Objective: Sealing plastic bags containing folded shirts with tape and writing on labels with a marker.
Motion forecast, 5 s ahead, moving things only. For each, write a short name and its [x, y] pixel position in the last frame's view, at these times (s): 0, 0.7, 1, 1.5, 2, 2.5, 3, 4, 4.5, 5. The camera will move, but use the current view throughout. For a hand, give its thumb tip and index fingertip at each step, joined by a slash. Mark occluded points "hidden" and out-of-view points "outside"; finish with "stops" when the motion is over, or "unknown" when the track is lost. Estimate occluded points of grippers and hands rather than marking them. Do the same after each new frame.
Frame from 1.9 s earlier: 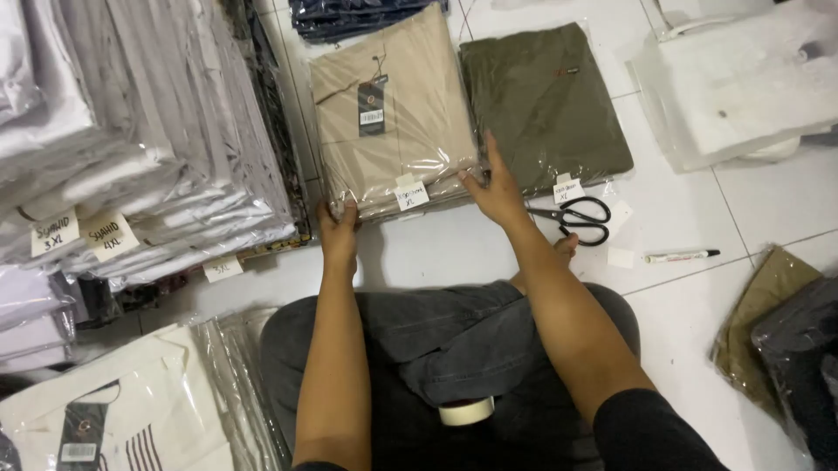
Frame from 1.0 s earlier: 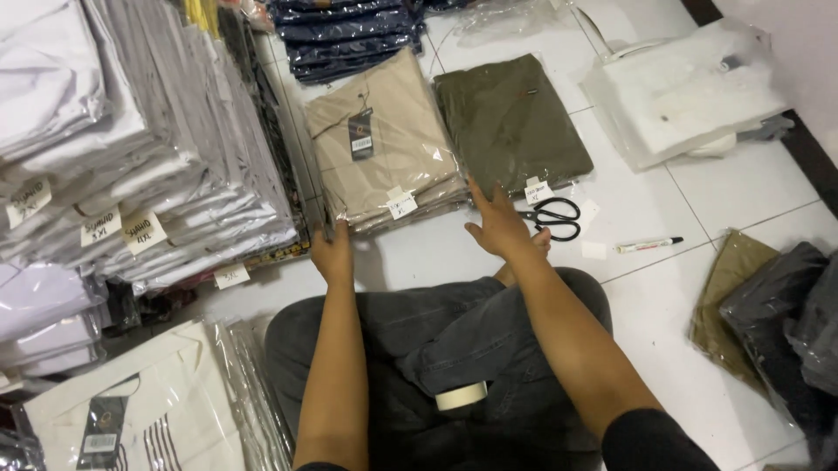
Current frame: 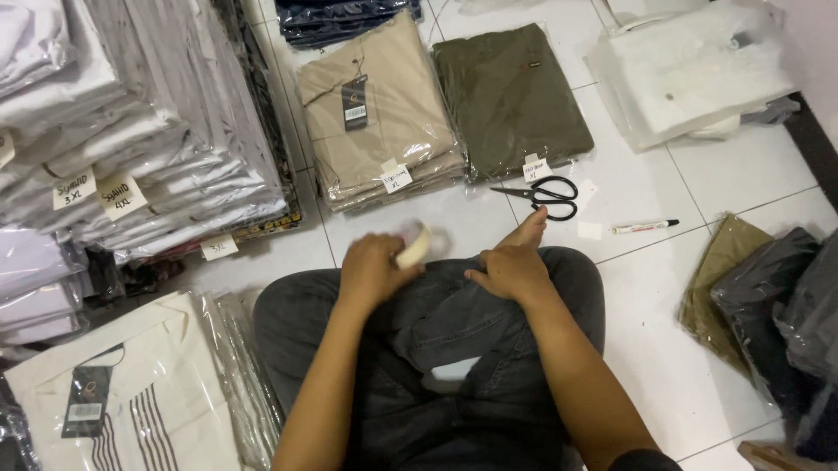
roll of masking tape: [416, 246] [395, 251] [387, 253] [375, 256] stops
gray folded shirt in clear plastic bag: [814, 304] [814, 304] [814, 304] [814, 304] outside outside [817, 338] [714, 321] [652, 290] [594, 285]
navy folded shirt in clear plastic bag: hidden [828, 435] [828, 435] [828, 435] [828, 435] [815, 455] outside [796, 334] [779, 348] [719, 309]
left hand: [416, 271]/[400, 257] [405, 255]/[396, 247] [436, 236]/[428, 236] [686, 362]/[701, 361] [640, 393]/[633, 384] [638, 389]/[631, 382] [657, 317]/[611, 310] [646, 326]/[607, 298] [632, 316]/[606, 268] [533, 295]/[514, 280]
right hand: [471, 273]/[486, 264] [489, 266]/[501, 254] [596, 297]/[612, 281] [744, 390]/[718, 382] [811, 428]/[780, 416] [812, 421]/[780, 418] [676, 411]/[683, 415] [727, 404]/[782, 398] [647, 369]/[697, 343] [613, 348]/[592, 321]

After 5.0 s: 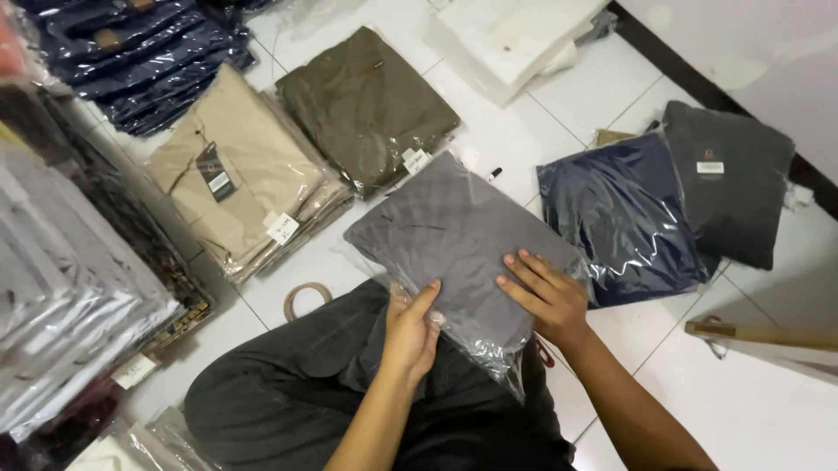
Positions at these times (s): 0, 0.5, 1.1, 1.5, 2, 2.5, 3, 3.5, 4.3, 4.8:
gray folded shirt in clear plastic bag: [458, 255] [514, 182] [466, 284] [432, 321] [422, 319] [416, 317] [418, 319] [429, 310] [436, 312] [438, 311]
left hand: [439, 280]/[422, 273] [367, 272]/[343, 240] [379, 298]/[378, 277] [332, 304]/[339, 302] [330, 300]/[333, 299] [326, 300]/[334, 300] [392, 313]/[371, 293] [465, 333]/[448, 305] [442, 336]/[435, 312] [443, 333]/[435, 313]
right hand: [521, 298]/[496, 281] [603, 174]/[621, 175] [550, 265]/[548, 257] [555, 282]/[554, 274] [517, 330]/[524, 317] [535, 320]/[530, 313] [504, 363]/[501, 334] [472, 400]/[465, 381] [501, 339]/[504, 323] [508, 339]/[487, 332]

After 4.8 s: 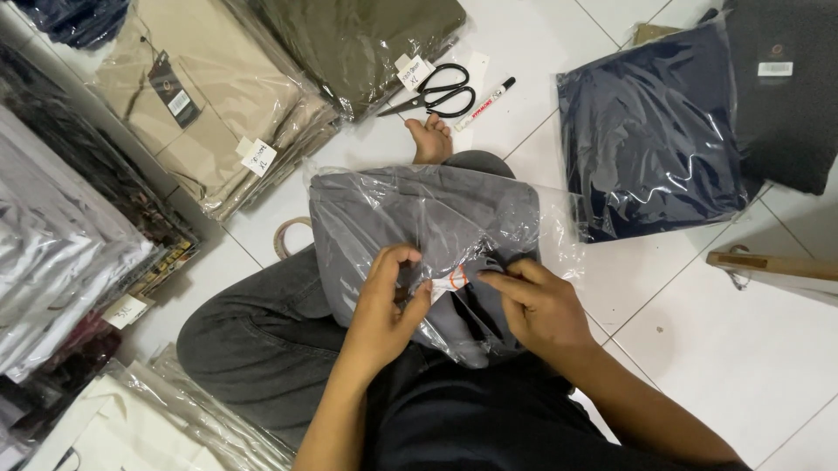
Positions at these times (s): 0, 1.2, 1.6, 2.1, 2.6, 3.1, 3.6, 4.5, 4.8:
gray folded shirt in clear plastic bag: [426, 256] [419, 256] [418, 259] [420, 261] [419, 265] [420, 264] [425, 260] [431, 254] [437, 241]
left hand: [430, 282]/[421, 260] [427, 280]/[423, 261] [437, 281]/[411, 249] [467, 330]/[479, 306] [439, 346]/[457, 319] [447, 346]/[471, 321] [474, 330]/[472, 326] [474, 111]/[478, 116] [411, 71]/[426, 63]
right hand: [506, 284]/[482, 278] [512, 285]/[496, 293] [497, 279]/[493, 265] [505, 277]/[505, 277] [483, 299]/[478, 275] [486, 289]/[498, 278] [518, 408]/[517, 339] [560, 322]/[573, 333] [569, 256]/[633, 221]

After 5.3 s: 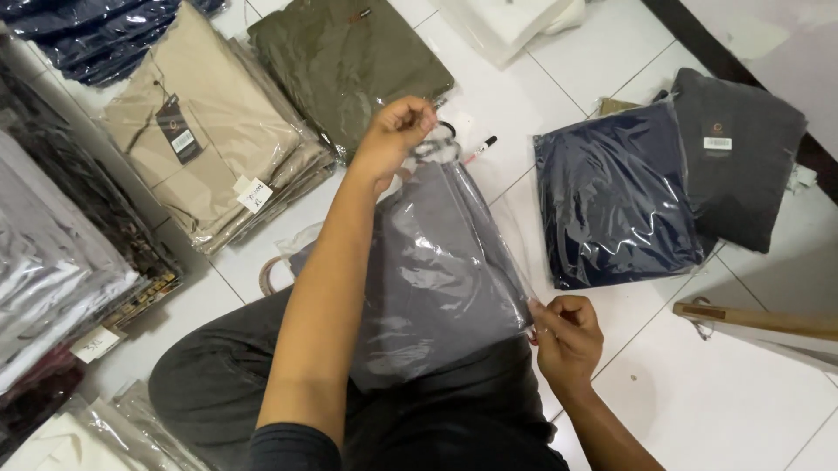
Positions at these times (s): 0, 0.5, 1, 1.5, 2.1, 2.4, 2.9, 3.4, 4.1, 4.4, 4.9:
gray folded shirt in clear plastic bag: [416, 275] [420, 278] [408, 277] [480, 304] [458, 284] [455, 281] [449, 283] [447, 285] [439, 252] [442, 256] [441, 264]
left hand: [432, 125]/[435, 119] [359, 143]/[358, 133] [316, 270]/[321, 258] [379, 322]/[381, 320] [386, 242]/[374, 217] [366, 236]/[370, 209] [390, 276]/[353, 203] [367, 277]/[350, 229] [352, 369]/[356, 333] [346, 367]/[353, 329] [338, 298]/[347, 275]
right hand: [533, 314]/[531, 312] [536, 319]/[525, 306] [510, 305]/[521, 279] [527, 189]/[534, 179] [528, 191]/[550, 174] [551, 184]/[557, 174] [457, 146]/[444, 154] [454, 188]/[439, 172] [459, 158]/[451, 141] [487, 158]/[481, 143] [471, 180]/[454, 161]

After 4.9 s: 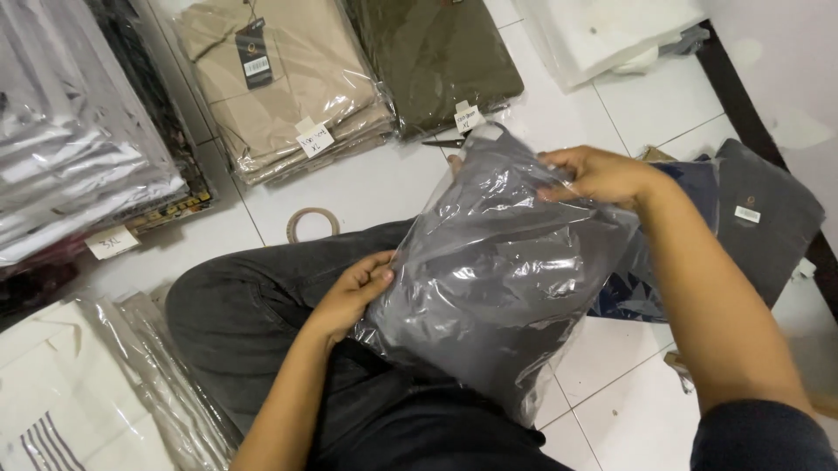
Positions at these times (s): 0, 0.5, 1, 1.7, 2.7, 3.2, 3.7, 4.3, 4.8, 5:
gray folded shirt in clear plastic bag: [498, 268] [487, 278] [495, 286] [502, 291] [513, 301] [511, 304] [512, 301] [498, 292] [361, 277] [309, 297]
left hand: [390, 274]/[396, 255] [408, 304]/[398, 260] [455, 154]/[453, 160] [449, 143]/[450, 133] [534, 221]/[565, 163] [521, 276]/[535, 212] [514, 225]/[521, 205] [494, 214]/[496, 178] [280, 315]/[209, 287] [242, 364]/[164, 344]
right hand: [550, 196]/[533, 174] [550, 152]/[541, 154] [635, 227]/[611, 227] [627, 223]/[639, 209] [645, 259]/[632, 254] [657, 266]/[650, 239] [548, 286]/[618, 255] [519, 392]/[569, 324] [466, 268]/[442, 197] [383, 242]/[337, 205]

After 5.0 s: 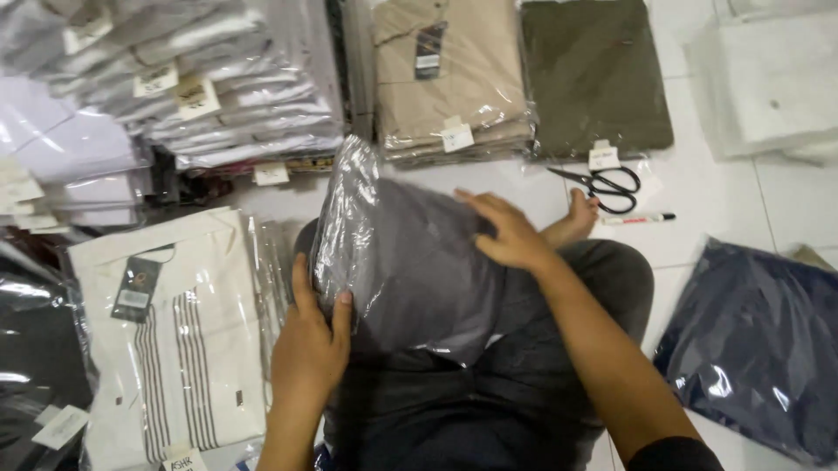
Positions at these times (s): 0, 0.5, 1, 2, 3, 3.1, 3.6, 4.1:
gray folded shirt in clear plastic bag: [409, 264] [367, 298] [348, 298] [345, 300] [353, 295] [353, 294] [359, 297] [361, 294]
left hand: [343, 297]/[292, 257] [321, 381]/[290, 326] [349, 401]/[297, 380] [296, 430]/[254, 411] [322, 439]/[325, 415] [326, 436]/[331, 409] [335, 435]/[339, 408] [341, 437]/[352, 409]
right hand: [485, 242]/[457, 195] [392, 228]/[391, 194] [378, 269]/[376, 228] [237, 239]/[218, 231] [289, 263]/[278, 219] [260, 264]/[272, 222] [281, 217]/[272, 223] [291, 208]/[293, 220]

